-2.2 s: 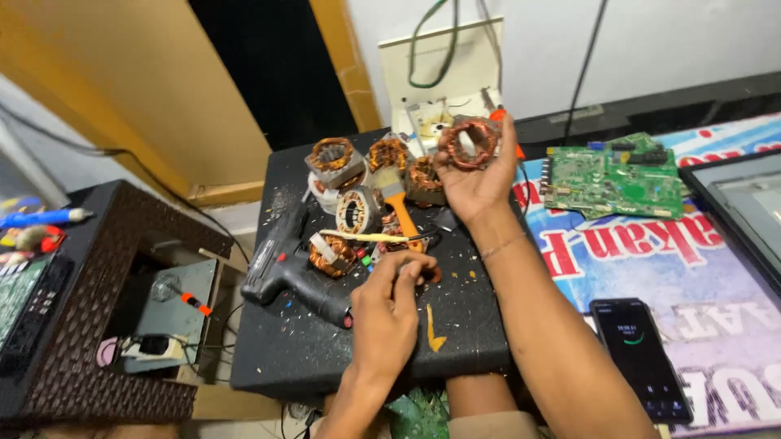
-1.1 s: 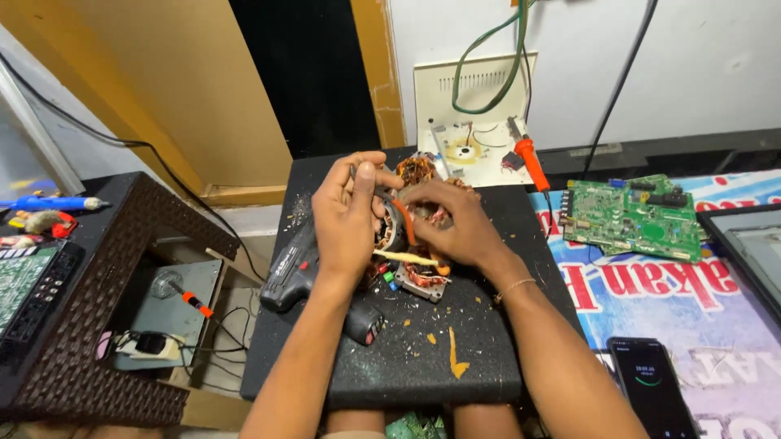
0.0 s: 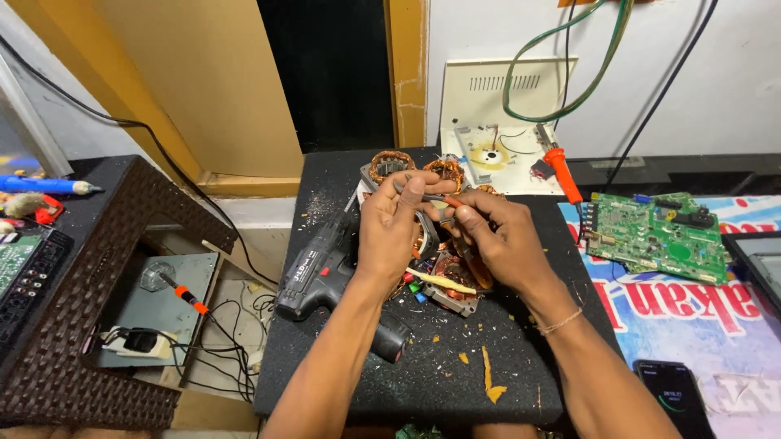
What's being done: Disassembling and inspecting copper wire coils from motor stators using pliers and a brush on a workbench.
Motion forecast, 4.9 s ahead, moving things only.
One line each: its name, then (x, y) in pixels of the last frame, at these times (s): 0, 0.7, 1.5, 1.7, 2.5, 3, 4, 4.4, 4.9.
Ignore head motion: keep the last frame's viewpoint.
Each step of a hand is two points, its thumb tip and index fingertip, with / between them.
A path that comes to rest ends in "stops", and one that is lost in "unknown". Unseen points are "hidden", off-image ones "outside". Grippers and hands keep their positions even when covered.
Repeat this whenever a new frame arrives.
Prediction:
orange-handled cutting pliers: (437, 202) (428, 195) (439, 228) (469, 253) (462, 236) (473, 214) (479, 245) (487, 256) (487, 277)
square stator with reddish copper coils: hidden hidden (509, 212) (519, 202) (518, 191) (512, 171) (504, 192) (504, 198) (494, 217)
left hand: (416, 178)/(434, 179) (420, 181)/(447, 185) (429, 191)/(457, 210) (481, 254)/(501, 245) (462, 220)/(495, 216) (473, 194)/(500, 195) (485, 237)/(515, 245) (490, 253)/(519, 264) (496, 268)/(517, 290)
right hand: (458, 205)/(444, 215) (454, 197)/(440, 208) (561, 166)/(524, 170) (559, 163)/(526, 164) (566, 159)/(524, 161) (558, 159)/(484, 171) (531, 167)/(494, 160) (528, 174)/(493, 162) (501, 194)/(472, 197)

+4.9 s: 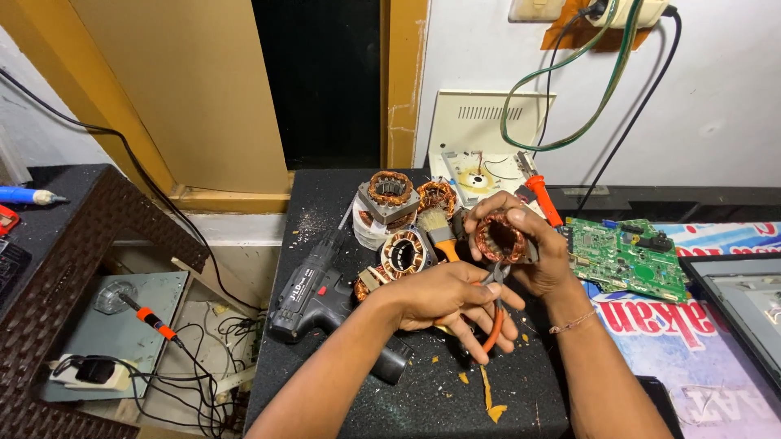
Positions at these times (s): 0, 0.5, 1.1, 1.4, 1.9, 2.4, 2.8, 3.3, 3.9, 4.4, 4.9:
orange-handled cutting pliers: (492, 296) (497, 302) (495, 311) (501, 314) (505, 324) (496, 331) (486, 336) (492, 318) (496, 305) (495, 297) (488, 313)
square stator with reddish copper coils: (503, 239) (510, 236) (503, 247) (504, 249) (509, 252) (504, 262) (505, 258) (511, 250) (515, 235) (511, 232) (507, 241)
left hand: (502, 288)/(520, 309) (514, 291)/(528, 313) (515, 280)/(516, 318) (543, 322)/(516, 324) (532, 321)/(530, 320) (520, 303)/(524, 331) (516, 309)/(531, 320) (535, 305)/(530, 320) (547, 291)/(534, 312) (544, 279)/(530, 304) (524, 276)/(526, 308)
right hand: (511, 217)/(481, 219) (521, 212)/(490, 216) (512, 223)/(478, 221) (511, 223)/(480, 229) (514, 231)/(485, 238) (506, 241)/(478, 250) (510, 234)/(478, 236) (516, 226)/(486, 226) (534, 207)/(500, 209) (535, 200)/(497, 203) (524, 206)/(491, 212)

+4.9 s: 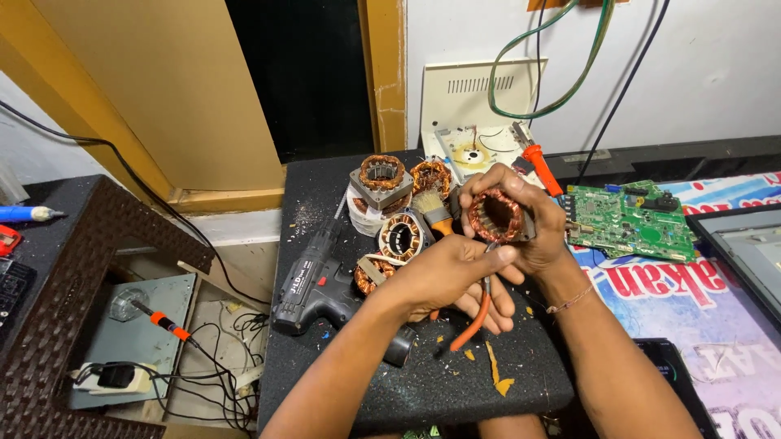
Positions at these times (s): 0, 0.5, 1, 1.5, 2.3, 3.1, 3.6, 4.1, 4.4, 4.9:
orange-handled cutting pliers: (482, 293) (481, 289) (477, 235) (482, 240) (460, 229) (492, 245) (501, 269) (494, 280) (498, 280) (504, 282)
square stator with reddish copper coils: (497, 217) (491, 220) (526, 192) (514, 197) (524, 194) (531, 190) (519, 203) (515, 216) (513, 212) (520, 216)
left hand: (515, 252)/(520, 283) (502, 252)/(509, 280) (489, 221)/(489, 199) (485, 218)/(487, 200) (437, 201)/(468, 204) (494, 237)/(520, 242) (506, 259)/(524, 275) (512, 259)/(518, 296) (522, 259)/(517, 292) (533, 257)/(522, 294)
right hand: (511, 180)/(479, 189) (497, 187)/(469, 192) (553, 158)/(516, 162) (544, 170)/(513, 171) (560, 165)/(523, 166) (562, 156)/(526, 157) (541, 171)/(504, 173) (526, 187)/(492, 192) (523, 210)/(500, 188) (532, 190)/(500, 194)

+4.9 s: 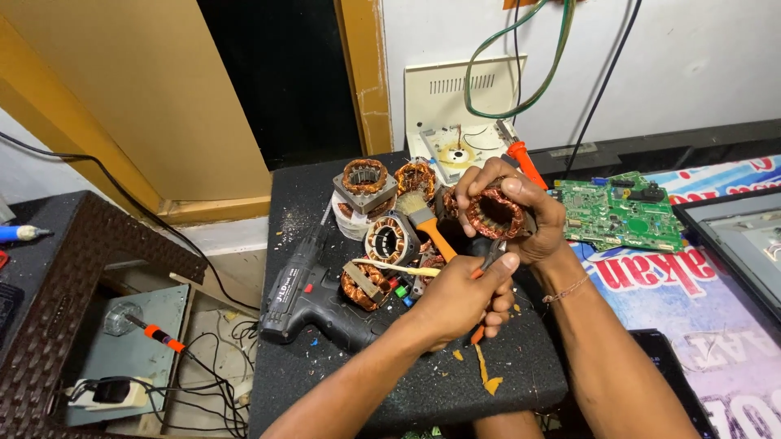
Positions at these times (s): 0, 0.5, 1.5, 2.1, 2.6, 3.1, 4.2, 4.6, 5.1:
orange-handled cutting pliers: (487, 280) (484, 268) (485, 250) (496, 275) (492, 283) (487, 274) (469, 253) (468, 248) (480, 245)
square stator with reddish copper coils: (497, 215) (497, 206) (501, 198) (505, 206) (496, 217) (491, 217) (475, 203) (477, 202) (485, 193)
left hand: (514, 255)/(505, 291) (514, 245)/(501, 292) (496, 255)/(499, 275) (512, 263)/(526, 279) (506, 263)/(520, 287) (519, 263)/(508, 299) (495, 237)/(494, 282) (497, 229)/(494, 279) (492, 228)/(496, 277)
right hand: (507, 188)/(477, 193) (516, 176)/(482, 182) (524, 166)/(490, 169) (527, 169)/(488, 179) (507, 191)/(478, 197) (501, 197)/(472, 196) (499, 162)/(468, 182) (499, 156)/(464, 181) (513, 150)/(467, 164)

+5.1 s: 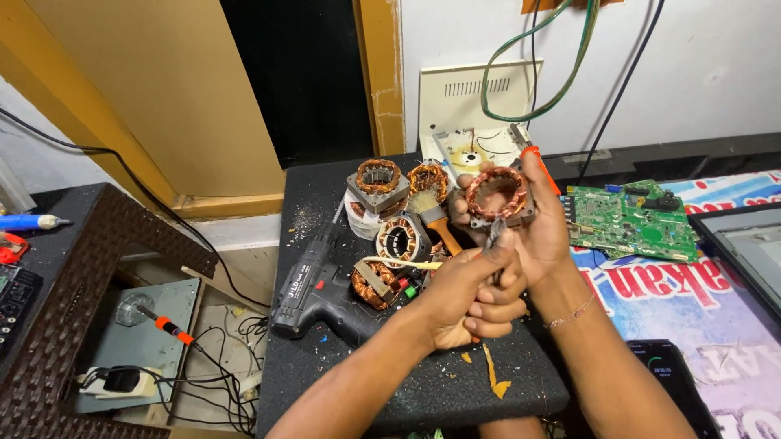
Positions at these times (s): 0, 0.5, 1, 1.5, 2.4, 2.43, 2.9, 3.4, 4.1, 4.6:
orange-handled cutting pliers: (493, 249) (503, 261) (483, 256) (488, 260) (490, 278) (491, 277) (497, 270) stops
left hand: (506, 232)/(508, 281) (537, 265)/(530, 288) (503, 240)/(517, 264) (501, 248)/(516, 269) (505, 255)/(523, 286) (506, 254)/(522, 287) (520, 251)/(521, 291) stops
right hand: (529, 155)/(481, 168) (539, 152)/(482, 166) (544, 151)/(486, 165) (539, 157)/(495, 166) (515, 174)/(484, 181) (516, 174)/(484, 181) (531, 171)/(494, 177) (520, 167)/(477, 175) (538, 156)/(486, 171) (525, 163)/(482, 173)

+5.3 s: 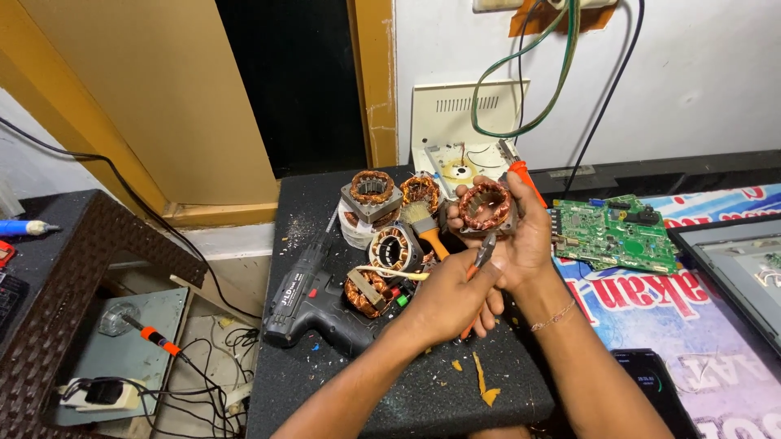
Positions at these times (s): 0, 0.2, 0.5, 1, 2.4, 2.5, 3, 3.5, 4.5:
right hand: (511, 174)/(476, 180) (507, 177)/(475, 179) (506, 179)/(476, 178) (508, 182)/(477, 176) (523, 185)/(497, 179) (520, 186)/(495, 180) (515, 188)/(492, 183) stops

